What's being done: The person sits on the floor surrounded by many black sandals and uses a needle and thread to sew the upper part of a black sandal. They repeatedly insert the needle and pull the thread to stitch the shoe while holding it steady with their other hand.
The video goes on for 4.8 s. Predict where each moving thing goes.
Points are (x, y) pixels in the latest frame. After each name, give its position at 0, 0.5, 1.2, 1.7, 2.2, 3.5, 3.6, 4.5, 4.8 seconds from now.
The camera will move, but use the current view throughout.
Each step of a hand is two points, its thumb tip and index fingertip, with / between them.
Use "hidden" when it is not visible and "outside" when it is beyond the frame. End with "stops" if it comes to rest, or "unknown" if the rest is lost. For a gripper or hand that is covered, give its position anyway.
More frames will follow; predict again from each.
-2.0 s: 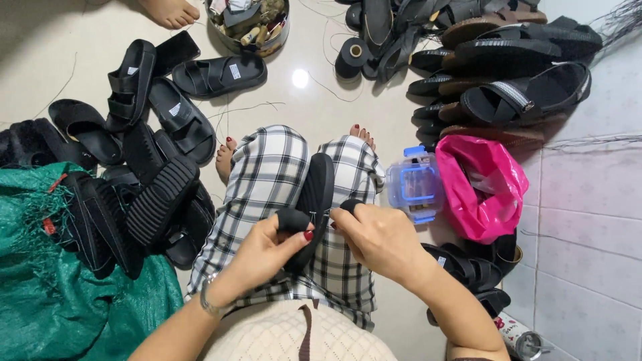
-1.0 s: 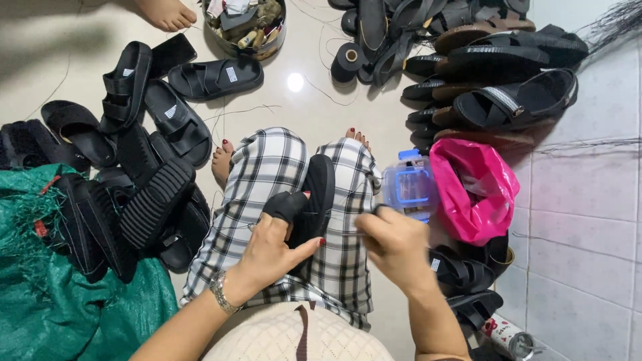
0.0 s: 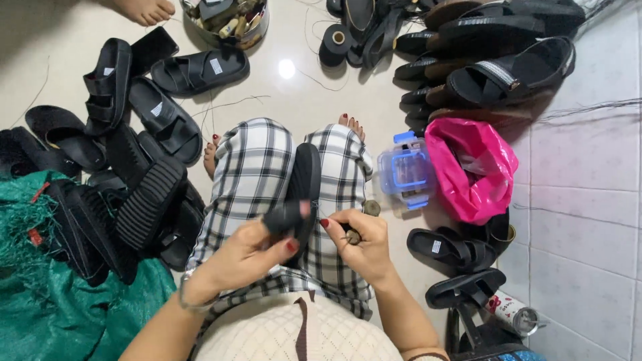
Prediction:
wooden-handled sewing awl: (352, 236) (353, 238) (376, 210) (368, 203) (368, 203) hidden hidden hidden hidden
red thread snips: hidden hidden (357, 214) (357, 214) (357, 237) (336, 194) (343, 193) (334, 194) (332, 193)
round olive-brown wax lump: (371, 208) (371, 208) (375, 199) (376, 184) stops
thin sewing thread: (317, 213) (311, 218) hidden hidden hidden (304, 194) stops
left hand: (290, 248)/(300, 228) (289, 247)/(272, 262) (248, 181)/(224, 148) (249, 184)/(225, 151) (293, 202)/(279, 167) (381, 272)/(367, 267) (345, 247)/(327, 249) (346, 243)/(349, 239) (348, 241)/(348, 239)
right hand: (329, 223)/(330, 224) (323, 223)/(324, 228) (370, 211)/(371, 205) (358, 220)/(357, 216) (350, 241)/(352, 236) (338, 209)/(338, 193) (342, 208)/(342, 190) (336, 207)/(335, 193) (336, 203)/(334, 190)

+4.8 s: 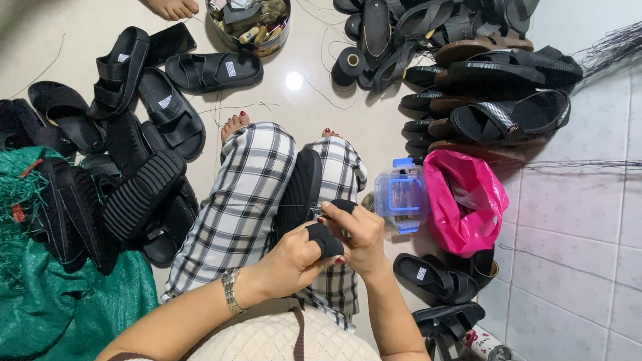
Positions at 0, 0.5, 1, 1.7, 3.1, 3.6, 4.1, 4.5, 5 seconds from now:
black slide sandal with white stitching: (300, 199) (300, 199) (305, 209) (312, 204) (262, 196) (276, 239) (298, 198) (305, 157) (307, 158)
wooden-handled sewing awl: hidden hidden hidden hidden (371, 210) (368, 223) (388, 210) (339, 195) (333, 189)
red thread snips: (321, 211) (364, 215) (317, 203) hidden (357, 189) (357, 189) (357, 189) hidden hidden
round olive-brown wax lump: (368, 202) (368, 202) (368, 202) (368, 202) (368, 202) (364, 215) (370, 215) (373, 220) (373, 220)
left hand: (333, 262)/(333, 259) (203, 194)/(177, 195) (292, 215)/(297, 198) (301, 214)/(307, 197) (267, 249)/(239, 246) (207, 261)/(239, 217) (310, 234)/(275, 227) (319, 237)/(304, 213) (298, 227)/(292, 212)
right hand: (325, 220)/(324, 206) (349, 215)/(353, 197) (333, 204)/(334, 203) (332, 205)/(332, 207) (356, 223)/(365, 213) (363, 229)/(365, 218) (375, 208)/(381, 198) (323, 194)/(328, 170) (320, 184)/(323, 169)

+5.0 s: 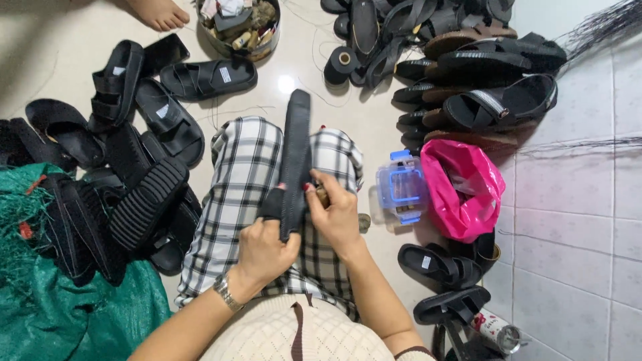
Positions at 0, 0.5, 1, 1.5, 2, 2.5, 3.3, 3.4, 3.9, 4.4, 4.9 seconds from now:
wooden-handled sewing awl: (321, 194) (335, 207) (319, 240) (319, 237) (321, 239) (314, 234) (338, 242) (338, 242) (338, 242) (313, 234) (383, 271)
thin sewing thread: hidden hidden hidden hidden hidden hidden (297, 240) (295, 242) (291, 270) (291, 234) (328, 245)
left hand: (289, 232)/(282, 218) (286, 229)/(279, 179) (295, 260)/(278, 222) (298, 257)/(285, 209) (303, 252)/(288, 206) (301, 247)/(283, 216) (301, 325)/(263, 221) (291, 335)/(269, 224) (251, 356)/(262, 330) (284, 242)/(281, 233) (288, 269)/(263, 264)
right hand: (308, 189)/(310, 173) (327, 212)/(323, 185) (328, 246)/(305, 231) (330, 244)/(305, 227) (340, 239)/(310, 220) (320, 243)/(304, 218) (284, 267)/(284, 263) (281, 273)/(278, 265) (303, 280)/(299, 275) (316, 234)/(312, 227) (384, 281)/(369, 258)

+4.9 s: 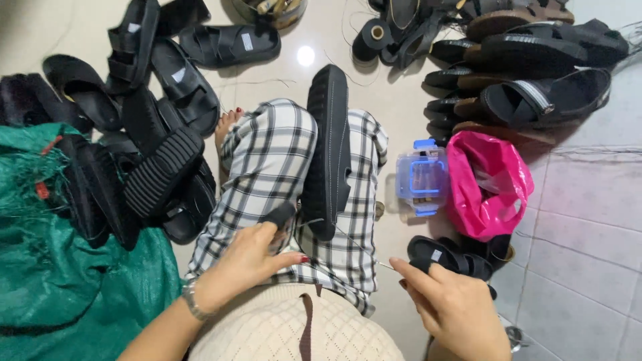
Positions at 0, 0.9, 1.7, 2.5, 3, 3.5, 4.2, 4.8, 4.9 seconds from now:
black slide sandal with white stitching: (328, 152) (331, 151) (329, 150) (316, 149) (316, 149) (316, 149) (325, 155) (326, 153) (335, 149)
wooden-handled sewing awl: (403, 275) (385, 244) (448, 248) (619, 328) (529, 277) (403, 219) (382, 230) (581, 284) (546, 276)
thin sewing thread: (346, 239) (335, 225) (350, 220) (396, 248) (297, 223) (197, 198) (329, 222) (389, 249) (355, 232)
left hand: (302, 258)/(276, 249) (329, 242)/(300, 229) (320, 240)/(297, 212) (249, 189)/(261, 139) unknown
right hand: (403, 285)/(390, 259) (357, 242)/(354, 245) (449, 242)/(458, 219) (611, 305)/(612, 308) (512, 262)/(538, 255) (382, 229)/(391, 200) (351, 245)/(363, 192) (551, 266)/(603, 262) (478, 255)/(485, 240)

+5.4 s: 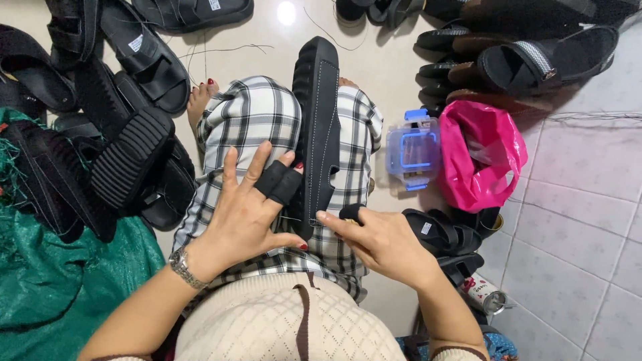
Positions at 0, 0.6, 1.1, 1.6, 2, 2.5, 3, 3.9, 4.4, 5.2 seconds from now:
black slide sandal with white stitching: (316, 138) (313, 135) (312, 133) (311, 156) stops
wooden-handled sewing awl: (336, 229) (334, 228) (329, 224) (326, 238) (320, 238) (317, 238) (370, 267) (328, 243) (421, 239) (341, 241)
thin sewing thread: (296, 220) hidden hidden (293, 236) (298, 248) (296, 233) (318, 239) (312, 239) (315, 228) (305, 229)
left hand: (302, 243)/(298, 172) (309, 232)/(303, 175) (308, 232)/(302, 174) (278, 260)/(273, 250) (285, 247)/(287, 240) (286, 247)/(290, 239) (298, 249)/(285, 206) (291, 251)/(288, 203) (227, 219)/(225, 193) (285, 240)/(253, 246)
right hand: (344, 235)/(322, 213) (349, 232)/(318, 212) (337, 225)/(313, 214) (330, 242)/(318, 231) (324, 244)/(320, 230) (327, 247)/(309, 228) (369, 273)/(354, 246) (340, 240)/(331, 228) (409, 258)/(402, 210) (320, 226)/(313, 224)

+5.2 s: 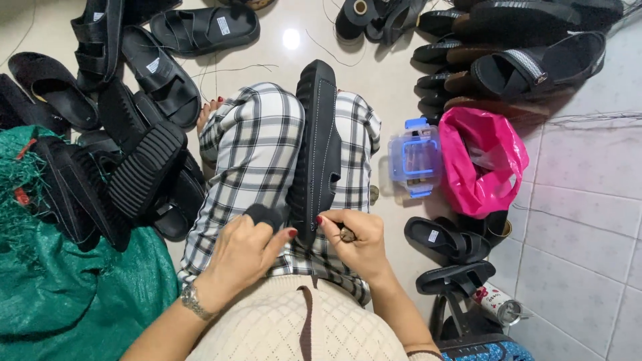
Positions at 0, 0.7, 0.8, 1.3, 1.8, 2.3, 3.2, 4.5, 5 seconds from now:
black slide sandal with white stitching: (315, 152) (315, 152) (315, 152) (315, 152) (313, 152) (315, 151) (315, 152) (311, 167) (311, 167)
wooden-handled sewing awl: (346, 235) (340, 237) (338, 238) (448, 210) (333, 226) (329, 225) (313, 227) (316, 241) (388, 260)
thin sewing thread: (311, 226) (305, 235) (304, 236) (319, 221) hidden hidden hidden (292, 234) (322, 229)
left hand: (292, 237)/(263, 244) (283, 267)/(259, 284) (281, 271)/(260, 287) (164, 216)/(134, 192) (322, 245)/(288, 195) (314, 239)/(285, 237) (298, 235)/(285, 234) (284, 259)/(284, 247) (289, 256)/(262, 209)
right hand: (325, 221)/(318, 219) (320, 226)/(319, 229) (318, 228)/(316, 231) (441, 213)/(441, 181) (338, 228)/(312, 215) (338, 228)/(309, 212) (323, 233)/(304, 208) (325, 244)/(309, 226) (365, 269)/(367, 231)

